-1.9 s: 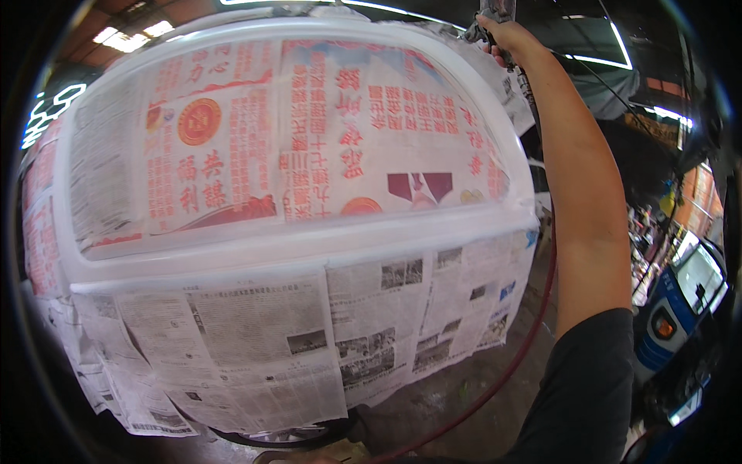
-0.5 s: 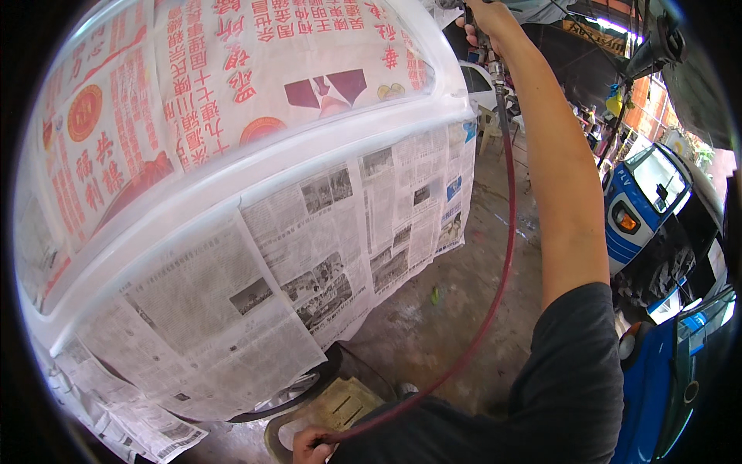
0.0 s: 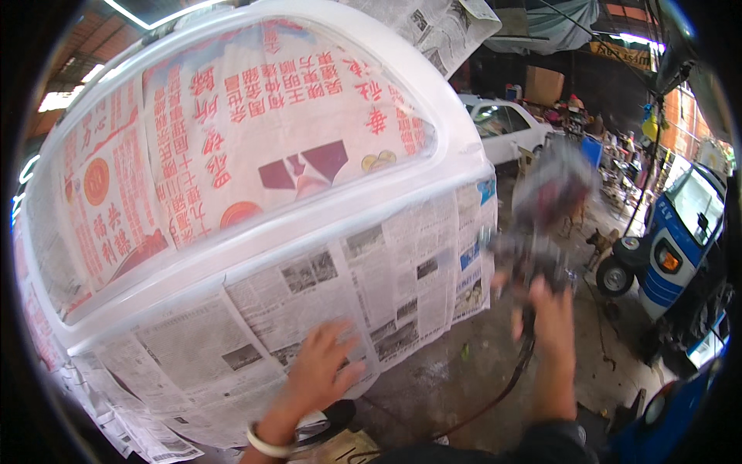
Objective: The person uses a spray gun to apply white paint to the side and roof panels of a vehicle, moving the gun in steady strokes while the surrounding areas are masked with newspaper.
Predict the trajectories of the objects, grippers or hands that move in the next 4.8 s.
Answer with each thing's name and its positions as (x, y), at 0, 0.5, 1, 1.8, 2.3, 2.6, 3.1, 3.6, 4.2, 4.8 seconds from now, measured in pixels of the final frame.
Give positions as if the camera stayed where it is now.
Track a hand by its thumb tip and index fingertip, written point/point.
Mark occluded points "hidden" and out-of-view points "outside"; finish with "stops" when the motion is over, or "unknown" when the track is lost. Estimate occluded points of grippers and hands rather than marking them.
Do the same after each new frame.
metal spray gun with paint cup: (538, 241) (524, 300) (529, 292) (554, 283) (525, 180) (541, 164) (485, 196) (534, 177) (534, 175) (316, 254)
red air hose: (493, 404) hidden hidden (538, 388) (521, 377) (518, 366) (500, 395) (518, 381) (511, 381) (450, 417)
left hand: (360, 369)/(356, 339) (411, 118)/(401, 86) (399, 100)/(389, 72) (482, 383)/(477, 362) (433, 453)/(433, 447) (410, 462)/(412, 458) outside/(401, 462) (408, 456)/(407, 454) (405, 461)/(406, 459) outside
right hand: (535, 278)/(517, 266) (522, 321)/(511, 322) (532, 308)/(521, 315) (557, 304)/(541, 304) (526, 204)/(521, 217) (530, 180)/(531, 197) (486, 221)/(483, 238) (525, 193)/(528, 213) (522, 193)/(525, 205) (316, 299)/(334, 288)

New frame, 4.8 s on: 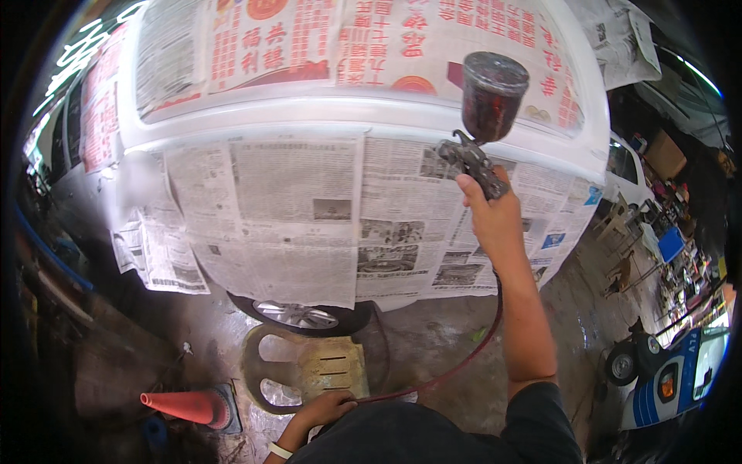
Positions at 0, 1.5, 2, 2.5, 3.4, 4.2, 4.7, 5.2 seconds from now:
metal spray gun with paint cup: (478, 146) (444, 365) (539, 367) (694, 225) (666, 128) (670, 124) (656, 160) (658, 154)
red air hose: (461, 365) (398, 342) (511, 445) (562, 374) (595, 310) (610, 279) (617, 282) (609, 277)
left hand: (355, 405)/(354, 403) (416, 393)/(419, 364) (456, 436)/(461, 428) (432, 425)/(426, 422) (511, 361)/(501, 362) (542, 350)/(534, 354) (571, 339)/(566, 338) (571, 333)/(567, 333)
right hand: (462, 179)/(471, 182) (423, 388)/(438, 369) (522, 392)/(520, 382) (689, 247)/(683, 240) (662, 143)/(663, 148) (665, 136)/(666, 145) (662, 179)/(656, 169) (662, 170)/(656, 164)

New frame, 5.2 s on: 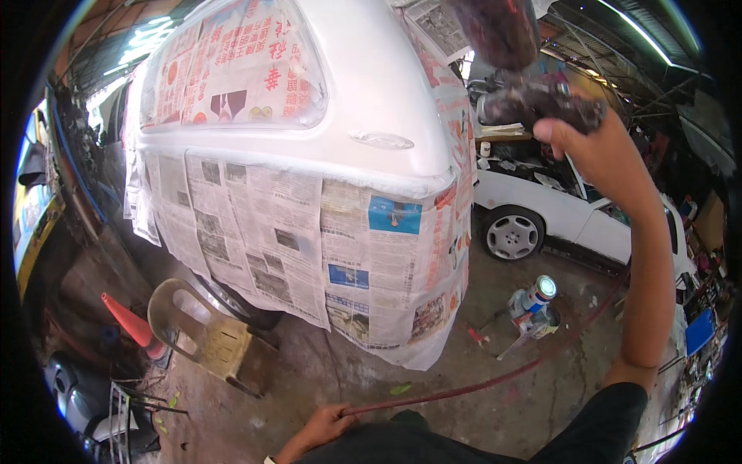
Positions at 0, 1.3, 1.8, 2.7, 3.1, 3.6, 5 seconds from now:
metal spray gun with paint cup: (522, 90) (496, 37) (511, 29) outside outside outside outside
red air hose: (499, 379) (524, 292) (514, 284) (537, 274) (491, 246) (467, 252) (456, 302)
left hand: (357, 417)/(358, 415) (409, 403)/(409, 412) (413, 402)/(412, 418) (409, 383)/(403, 394) (373, 384)/(373, 403) (322, 389)/(324, 406) (314, 402)/(314, 412)
right hand: (534, 125)/(554, 129) (505, 64)/(513, 69) (513, 49)/(516, 59) (488, 3)/(494, 4) outside outside outside

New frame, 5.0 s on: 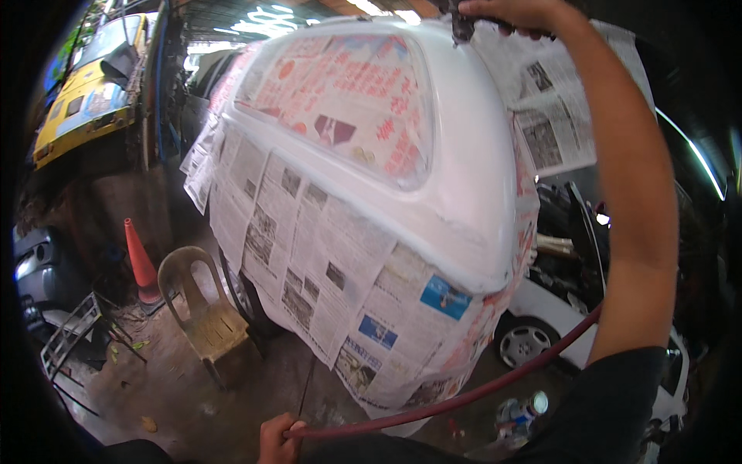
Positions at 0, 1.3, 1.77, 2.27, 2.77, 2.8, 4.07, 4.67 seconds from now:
metal spray gun with paint cup: (464, 16) (596, 167) (610, 171) (562, 293) (439, 447) (432, 446) (434, 213) (464, 235)
red air hose: (475, 394) outside (521, 454) outside outside outside outside outside
left hand: (308, 425)/(300, 432) outside/(357, 462) outside outside/(381, 463) outside/(416, 439) outside/(410, 437) (424, 233)/(405, 245) (461, 247)/(436, 262)
right hand: (475, 14)/(506, 30) (607, 187)/(620, 177) (597, 152)/(603, 151) (549, 334)/(541, 320) outside/(428, 454) outside/(425, 460) outside outside

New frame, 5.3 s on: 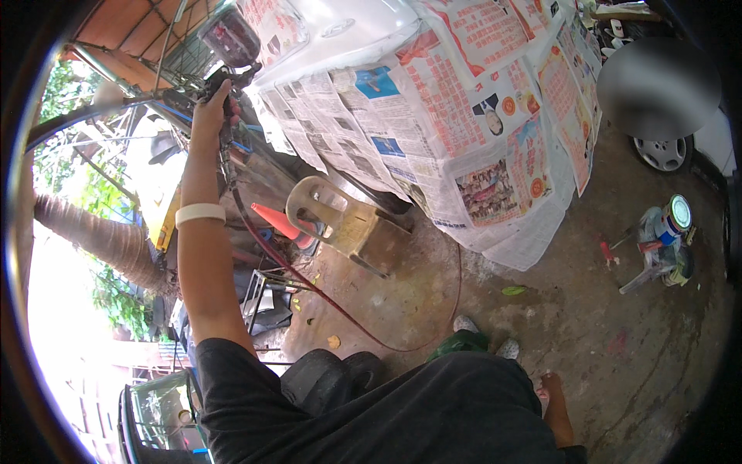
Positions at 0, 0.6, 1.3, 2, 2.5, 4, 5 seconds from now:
metal spray gun with paint cup: (225, 77) (237, 58) (216, 19) (383, 219) (462, 325) (427, 320) (243, 92)
red air hose: (319, 292) (330, 327) (327, 293) (400, 339) (370, 363) (351, 342) (320, 321)
left hand: (229, 82)/(232, 92) (218, 69)/(240, 76) (230, 17)/(231, 30) (376, 247)/(370, 214) (460, 336)/(460, 311) (423, 332)/(428, 306) (247, 97)/(253, 99)
right hand: (542, 375)/(542, 378) (536, 377)/(536, 380) (537, 378)/(536, 381) (530, 334)/(533, 328) (475, 322)/(486, 294) (432, 327)/(449, 307) (469, 356)/(483, 343)

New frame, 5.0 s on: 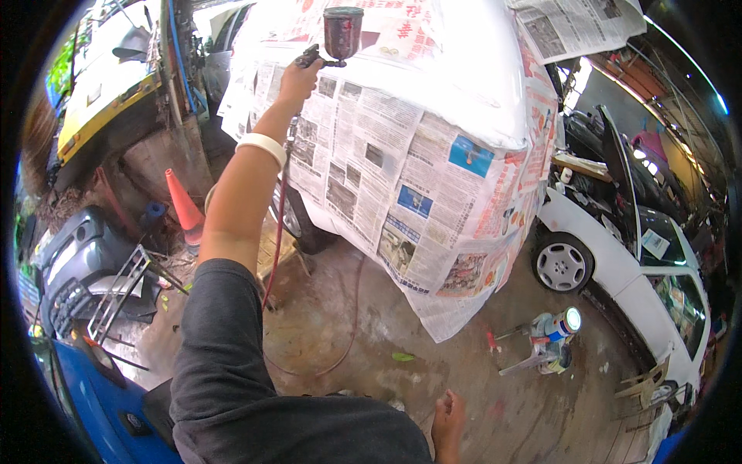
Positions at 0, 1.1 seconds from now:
metal spray gun with paint cup: (322, 55) (374, 71)
left hand: (323, 63)/(322, 69) (369, 78)/(364, 87)

